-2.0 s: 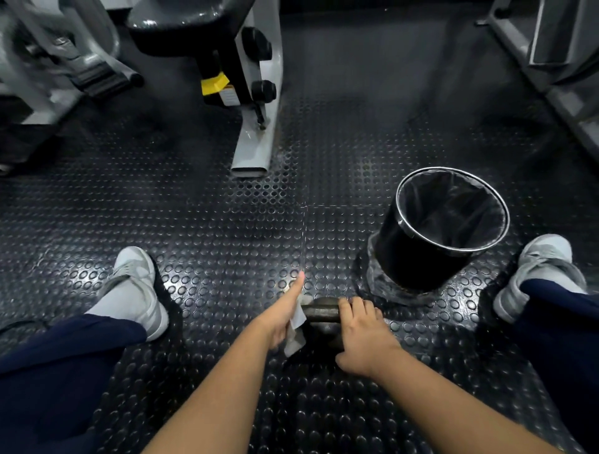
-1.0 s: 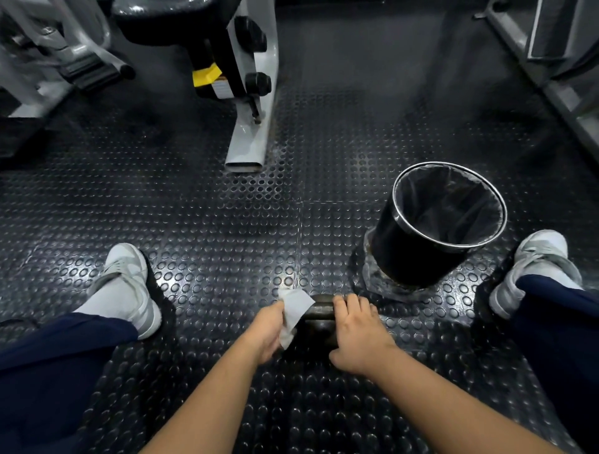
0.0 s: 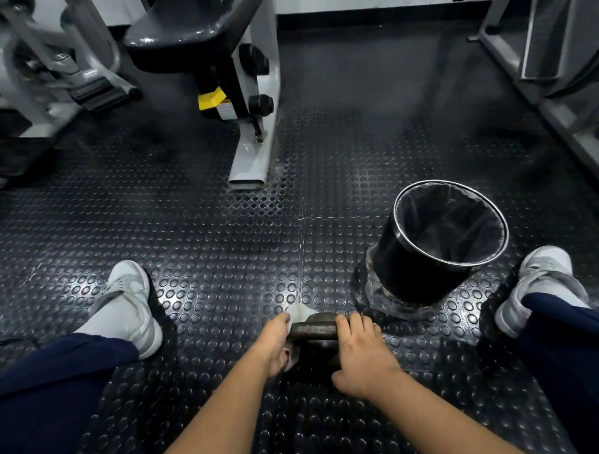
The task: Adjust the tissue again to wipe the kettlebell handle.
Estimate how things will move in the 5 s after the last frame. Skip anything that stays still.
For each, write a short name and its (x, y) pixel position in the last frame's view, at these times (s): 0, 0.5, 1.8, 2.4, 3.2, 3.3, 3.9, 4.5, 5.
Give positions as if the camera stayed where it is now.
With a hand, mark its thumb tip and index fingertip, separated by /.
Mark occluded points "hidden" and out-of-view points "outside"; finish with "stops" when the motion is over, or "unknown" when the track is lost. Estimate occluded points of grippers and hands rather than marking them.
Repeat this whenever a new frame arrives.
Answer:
white tissue: (297, 316) (299, 321) (299, 317) (285, 324) (309, 318) (311, 318) (309, 319) (295, 320) (312, 320)
left hand: (291, 318)/(307, 330) (296, 312)/(311, 329) (297, 311)/(308, 335) (283, 320)/(288, 340) (314, 305)/(302, 332) (314, 307)/(307, 332) (310, 307)/(304, 330) (300, 303)/(297, 319) (310, 311)/(306, 329)

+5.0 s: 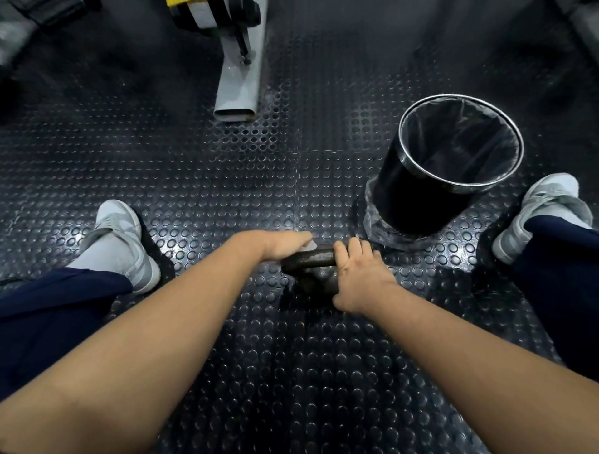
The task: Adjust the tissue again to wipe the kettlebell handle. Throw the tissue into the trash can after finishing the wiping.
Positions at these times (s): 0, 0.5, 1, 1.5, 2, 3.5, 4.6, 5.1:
white tissue: (309, 246) (308, 248) (289, 247) (291, 268) (293, 270) (299, 269) (279, 277) (306, 241)
left hand: (307, 238)/(303, 255) (312, 239)/(304, 262) (287, 248)/(305, 255) (270, 246)/(288, 255) (272, 251)/(293, 263) (273, 241)/(298, 254) (264, 268)/(281, 268) (292, 214)/(318, 217)
right hand: (335, 297)/(338, 237) (333, 296)/(335, 236) (335, 296)/(336, 236) (333, 298)/(338, 242) (334, 297)/(337, 241) (332, 298)/(337, 242) (333, 298)/(336, 244) (338, 203)/(310, 235)

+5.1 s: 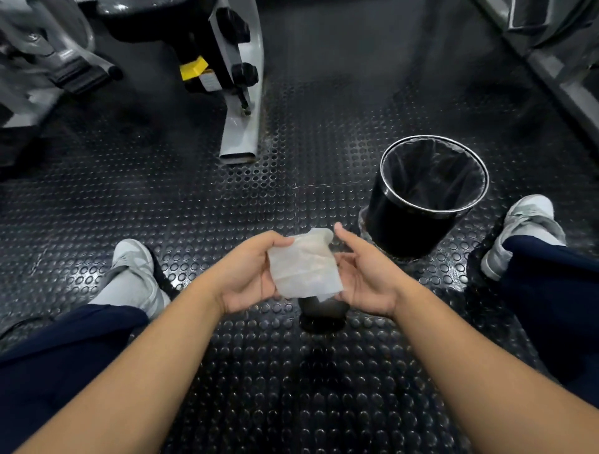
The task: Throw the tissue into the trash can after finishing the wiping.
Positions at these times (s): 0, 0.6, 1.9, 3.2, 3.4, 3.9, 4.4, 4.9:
white tissue: (304, 267) (333, 304) (320, 269) (323, 268) (318, 271) (315, 266) stops
left hand: (291, 244)/(313, 246) (301, 291)/(311, 266) (302, 288)/(309, 268) (303, 285)/(311, 266) (303, 285)/(312, 266) (302, 287)/(309, 266) (301, 285)/(308, 266) (301, 285)/(305, 270)
right hand: (330, 233)/(308, 261) (334, 330)/(334, 318) (286, 312)/(290, 302) (293, 319)/(301, 299) stops

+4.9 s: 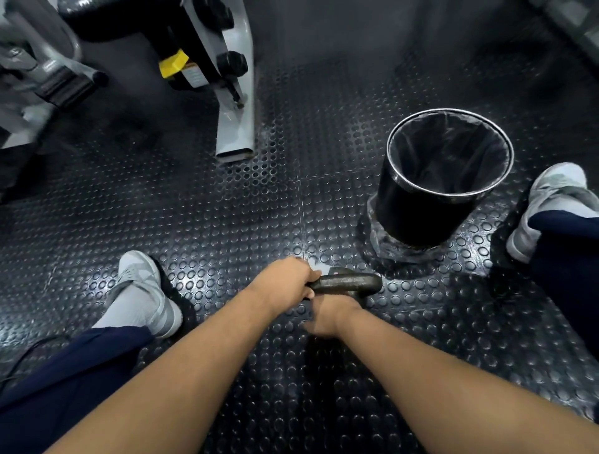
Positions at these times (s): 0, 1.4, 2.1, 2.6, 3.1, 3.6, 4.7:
white tissue: (319, 269) (321, 268) (325, 269) (324, 272) (320, 314) (333, 299) (483, 106)
left hand: (310, 289)/(313, 272) (309, 289)/(311, 274) (307, 286)/(312, 273) (306, 286)/(313, 275) (302, 289)/(314, 278) (320, 273)/(326, 260) (467, 114)/(474, 111)
right hand: (302, 325)/(309, 305) (306, 323)/(311, 301) (313, 332)/(319, 304) (299, 332)/(307, 308) (315, 311)/(310, 304) (346, 292)/(330, 285) (453, 102)/(449, 107)

